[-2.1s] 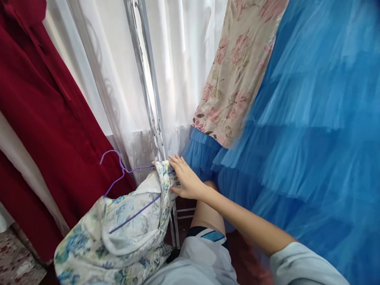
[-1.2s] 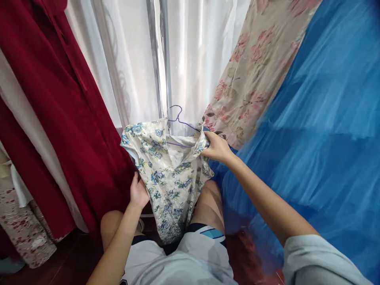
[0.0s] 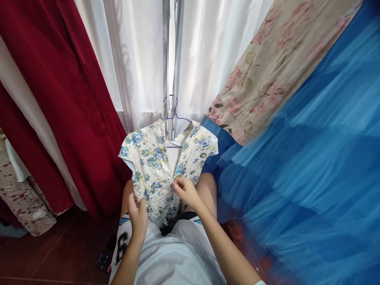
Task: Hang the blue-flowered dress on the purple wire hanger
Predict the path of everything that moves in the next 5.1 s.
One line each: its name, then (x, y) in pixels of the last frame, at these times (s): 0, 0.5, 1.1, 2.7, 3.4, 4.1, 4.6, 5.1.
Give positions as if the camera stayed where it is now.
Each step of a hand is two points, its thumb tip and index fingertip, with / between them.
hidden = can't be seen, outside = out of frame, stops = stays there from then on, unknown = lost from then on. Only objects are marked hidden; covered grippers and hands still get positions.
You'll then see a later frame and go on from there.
blue-flowered white dress: (166, 170) (181, 163) (173, 164) (197, 164) (179, 197) (167, 183) (164, 183) (161, 183)
left hand: (144, 197)/(139, 189) (176, 187)/(174, 191) (178, 179)/(179, 181) (188, 160)/(189, 163) (168, 193)/(169, 197) (137, 168)/(141, 164) (128, 162)/(131, 162) (124, 164)/(122, 163)
right hand: (173, 184)/(176, 191) (180, 179)/(182, 183) (181, 120)/(180, 125) unknown

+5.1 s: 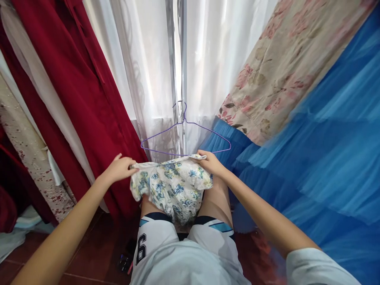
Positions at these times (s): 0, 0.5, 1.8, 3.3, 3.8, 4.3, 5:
blue-flowered white dress: (174, 187) (171, 180) (188, 169) hidden (170, 173) (172, 175) (178, 168)
left hand: (139, 169)/(137, 168) (158, 139)/(162, 138) (155, 136)/(153, 137) unknown
right hand: (195, 160)/(200, 162) (194, 163)/(196, 165) (224, 146)/(213, 148) (189, 209)/(179, 206) (187, 199)/(184, 199) (182, 194)/(185, 198) (183, 197)/(187, 205)

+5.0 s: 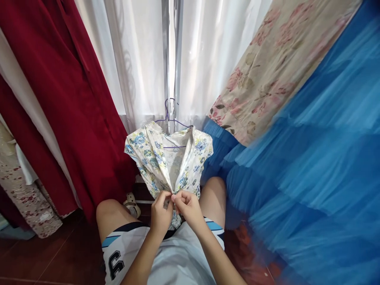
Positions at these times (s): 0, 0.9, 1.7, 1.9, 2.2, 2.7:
blue-flowered white dress: (168, 165) (171, 169) (178, 169) (179, 176) (169, 197) (197, 177)
left hand: (174, 197)/(174, 198) (167, 141)/(170, 134) (138, 147)/(139, 150) (154, 156)/(153, 159) (183, 155)/(182, 159) (187, 184)/(194, 177)
right hand: (172, 194)/(176, 202) (172, 128)/(174, 135) (181, 160)/(185, 164) (187, 173)/(190, 176) (175, 188)/(171, 182) (198, 139)/(198, 140)

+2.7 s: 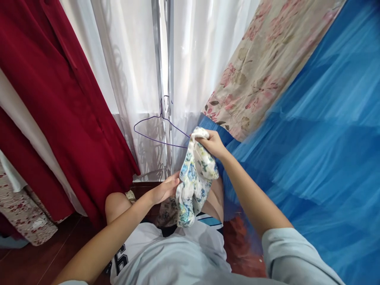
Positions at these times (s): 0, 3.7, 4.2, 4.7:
blue-flowered white dress: (193, 176) (170, 161) (162, 168) (165, 169)
purple wire hanger: (161, 129) (184, 120) (169, 126) (172, 120)
left hand: (183, 183)/(191, 175) (132, 155)/(150, 153) (153, 189)/(150, 183) (155, 182)/(154, 177)
right hand: (194, 137)/(193, 138) (206, 141)/(212, 128) (202, 143)/(201, 127) (202, 136)/(206, 129)

